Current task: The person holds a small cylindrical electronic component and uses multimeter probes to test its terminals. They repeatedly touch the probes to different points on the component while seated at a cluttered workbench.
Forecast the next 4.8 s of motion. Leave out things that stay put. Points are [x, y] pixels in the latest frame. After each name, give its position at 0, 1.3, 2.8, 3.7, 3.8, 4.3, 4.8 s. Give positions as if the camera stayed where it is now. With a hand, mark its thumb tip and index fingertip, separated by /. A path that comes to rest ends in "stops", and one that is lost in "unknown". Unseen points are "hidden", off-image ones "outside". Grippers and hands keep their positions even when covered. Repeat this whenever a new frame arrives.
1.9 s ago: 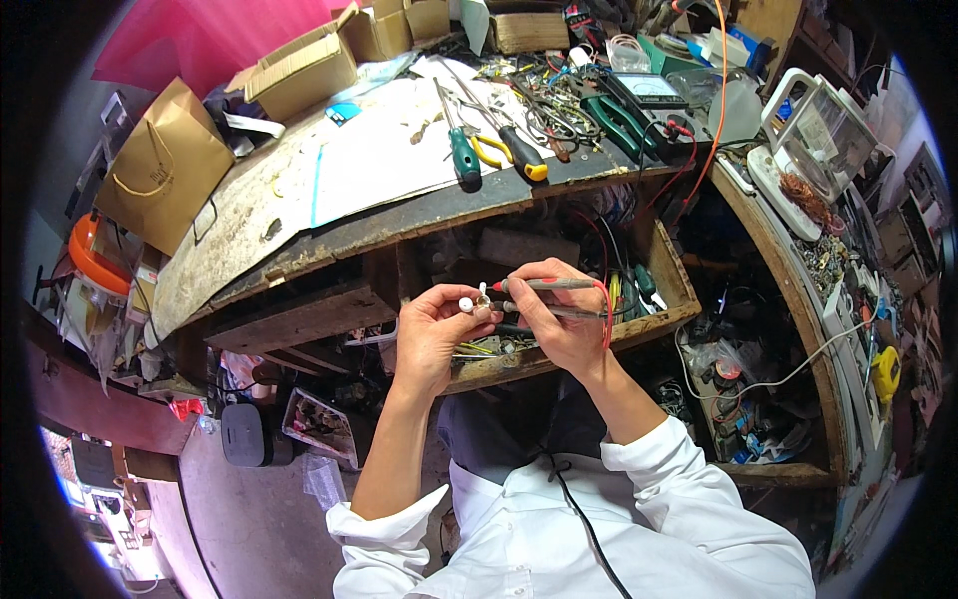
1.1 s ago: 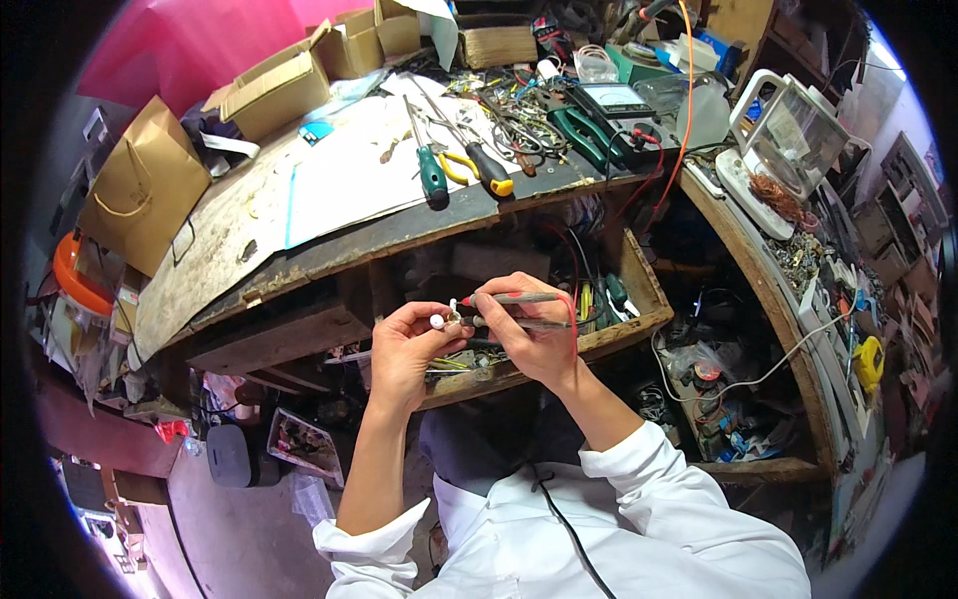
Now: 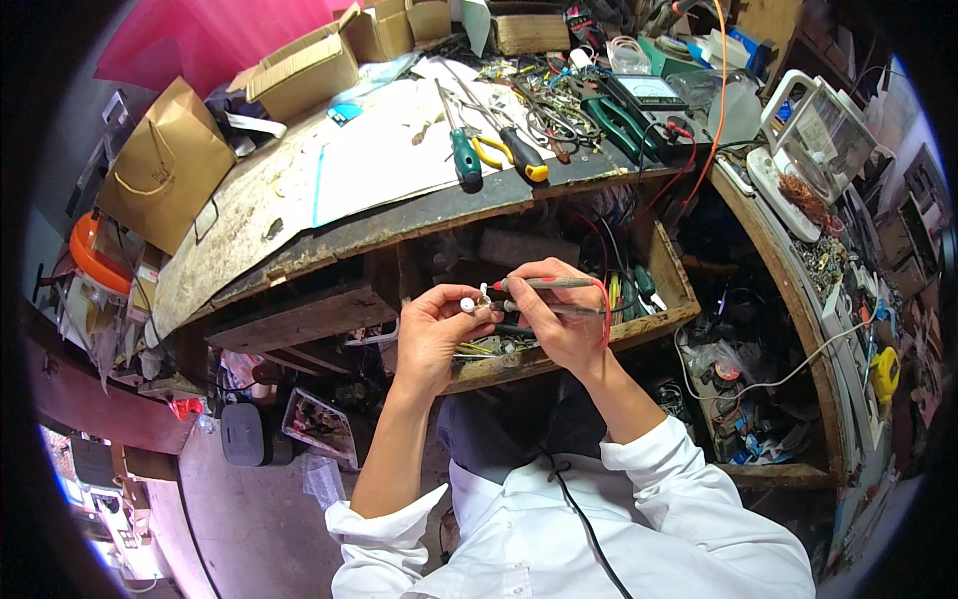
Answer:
left hand: [485, 309]/[481, 294] [486, 310]/[485, 294] [480, 299]/[482, 284] [462, 286]/[464, 283] [462, 285]/[465, 281] [460, 286]/[469, 280] [462, 284]/[476, 285]
right hand: [516, 285]/[514, 284] [516, 285]/[515, 283] [526, 276]/[522, 276] [524, 269]/[520, 272] [525, 269]/[520, 271] [529, 270]/[524, 269] [523, 280]/[518, 278]

